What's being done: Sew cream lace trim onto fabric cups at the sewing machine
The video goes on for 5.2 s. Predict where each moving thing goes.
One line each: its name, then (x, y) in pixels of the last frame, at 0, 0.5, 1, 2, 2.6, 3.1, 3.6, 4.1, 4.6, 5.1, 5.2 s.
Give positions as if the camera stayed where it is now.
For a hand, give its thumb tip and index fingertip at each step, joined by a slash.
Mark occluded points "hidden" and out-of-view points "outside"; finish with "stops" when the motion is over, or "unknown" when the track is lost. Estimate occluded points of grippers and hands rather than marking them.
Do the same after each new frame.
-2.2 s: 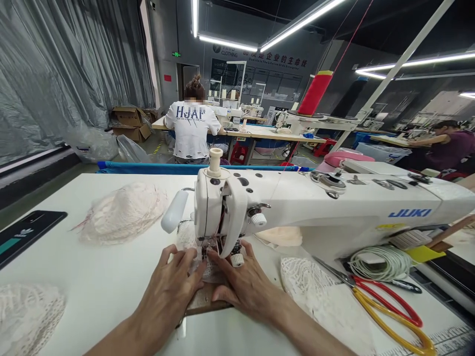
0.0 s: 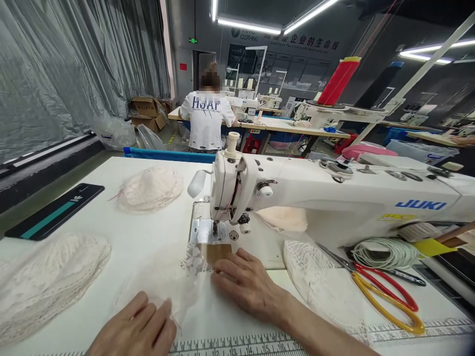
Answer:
cream lace-trimmed fabric cup: hidden (168, 310) (170, 302) (174, 293) (175, 293) (176, 293) (175, 293) (175, 293) (189, 284) (189, 248) (190, 243)
right hand: (222, 273)/(217, 278) (220, 280)/(217, 284) (220, 276)/(219, 283) (219, 265)/(214, 273) (217, 267)/(214, 273) (218, 266)/(213, 273) (218, 266)/(213, 274) (215, 269)/(211, 272) (213, 276)/(212, 274) (209, 275)/(216, 256) (211, 272)/(216, 254)

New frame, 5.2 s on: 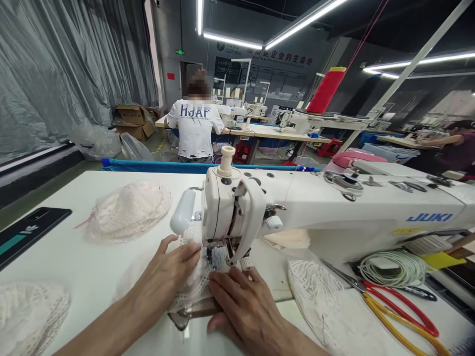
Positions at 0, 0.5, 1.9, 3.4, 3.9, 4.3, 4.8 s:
cream lace-trimmed fabric cup: (178, 281) (177, 264) (166, 258) (158, 319) (144, 333) (132, 345) outside
left hand: (194, 264)/(209, 265) (196, 251)/(202, 266) (204, 285)/(214, 279) outside/(182, 339) unknown
right hand: (205, 327)/(211, 293) (204, 319)/(210, 276) (209, 344)/(209, 288) outside (364, 278)/(313, 295) (338, 324)/(338, 320) outside

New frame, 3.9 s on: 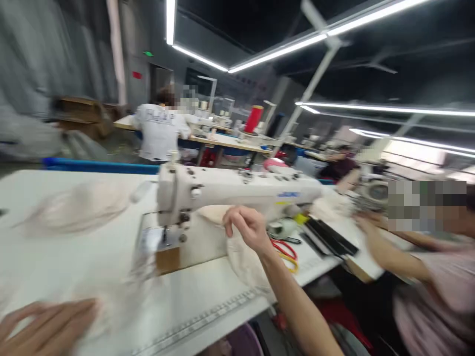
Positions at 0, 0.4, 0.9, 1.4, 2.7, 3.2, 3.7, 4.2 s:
cream lace-trimmed fabric cup: (111, 276) (101, 285) (88, 297) outside outside outside outside outside
right hand: (234, 210)/(223, 232) (245, 256)/(247, 256) outside/(79, 332) unknown

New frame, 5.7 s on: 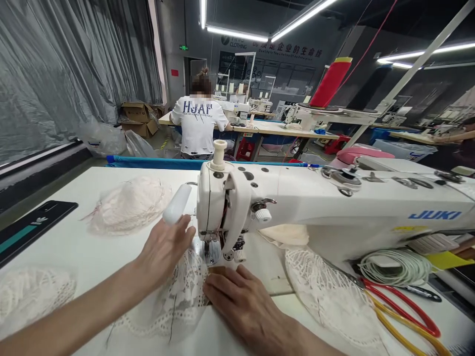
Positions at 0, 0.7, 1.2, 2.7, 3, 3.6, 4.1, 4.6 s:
cream lace-trimmed fabric cup: (169, 297) (179, 261) (168, 254) outside hidden hidden outside (244, 348)
left hand: (190, 238)/(191, 250) (195, 257)/(198, 266) (202, 270)/(211, 272) (184, 334)/(176, 343) outside unknown
right hand: (214, 297)/(203, 291) (204, 303)/(205, 274) (210, 299)/(206, 275) outside/(196, 325) unknown

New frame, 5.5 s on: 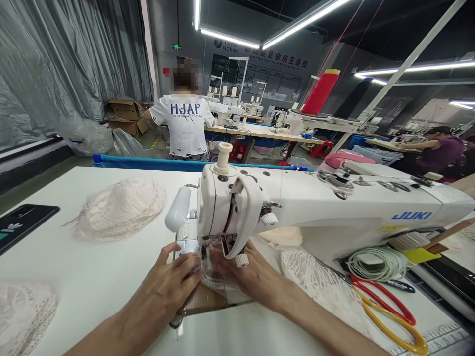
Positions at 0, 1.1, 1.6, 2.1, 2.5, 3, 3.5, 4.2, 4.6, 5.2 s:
cream lace-trimmed fabric cup: (221, 279) (218, 268) (218, 267) (217, 264) (211, 265) (214, 265) (215, 270) (214, 267) (212, 265) (210, 258)
left hand: (197, 275)/(209, 274) (195, 279)/(202, 289) (195, 277)/(202, 289) (195, 281)/(210, 277) (197, 268)/(210, 265) (187, 271)/(210, 264) (186, 273)/(208, 266) (189, 271)/(211, 265) (182, 270)/(210, 267) (183, 267)/(208, 261)
right hand: (220, 265)/(212, 256) (220, 300)/(212, 300) (209, 313)/(204, 289) (208, 327)/(205, 286) (208, 306)/(210, 259) (211, 332)/(217, 289) (215, 334)/(232, 307) (214, 347)/(216, 297) (219, 346)/(213, 294) (211, 318)/(215, 283)

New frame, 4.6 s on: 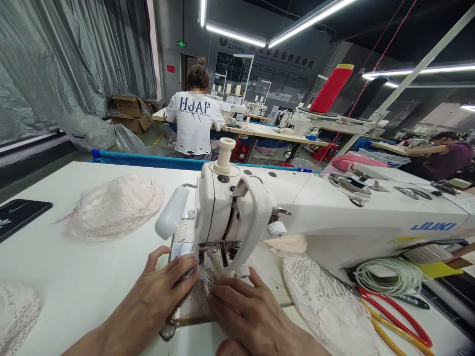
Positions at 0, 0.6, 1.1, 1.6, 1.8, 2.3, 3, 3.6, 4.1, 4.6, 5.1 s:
cream lace-trimmed fabric cup: (209, 272) (208, 264) (208, 262) hidden hidden hidden hidden hidden hidden hidden hidden
right hand: outside/(209, 305) (206, 334)/(212, 292) (224, 278)/(220, 285) unknown

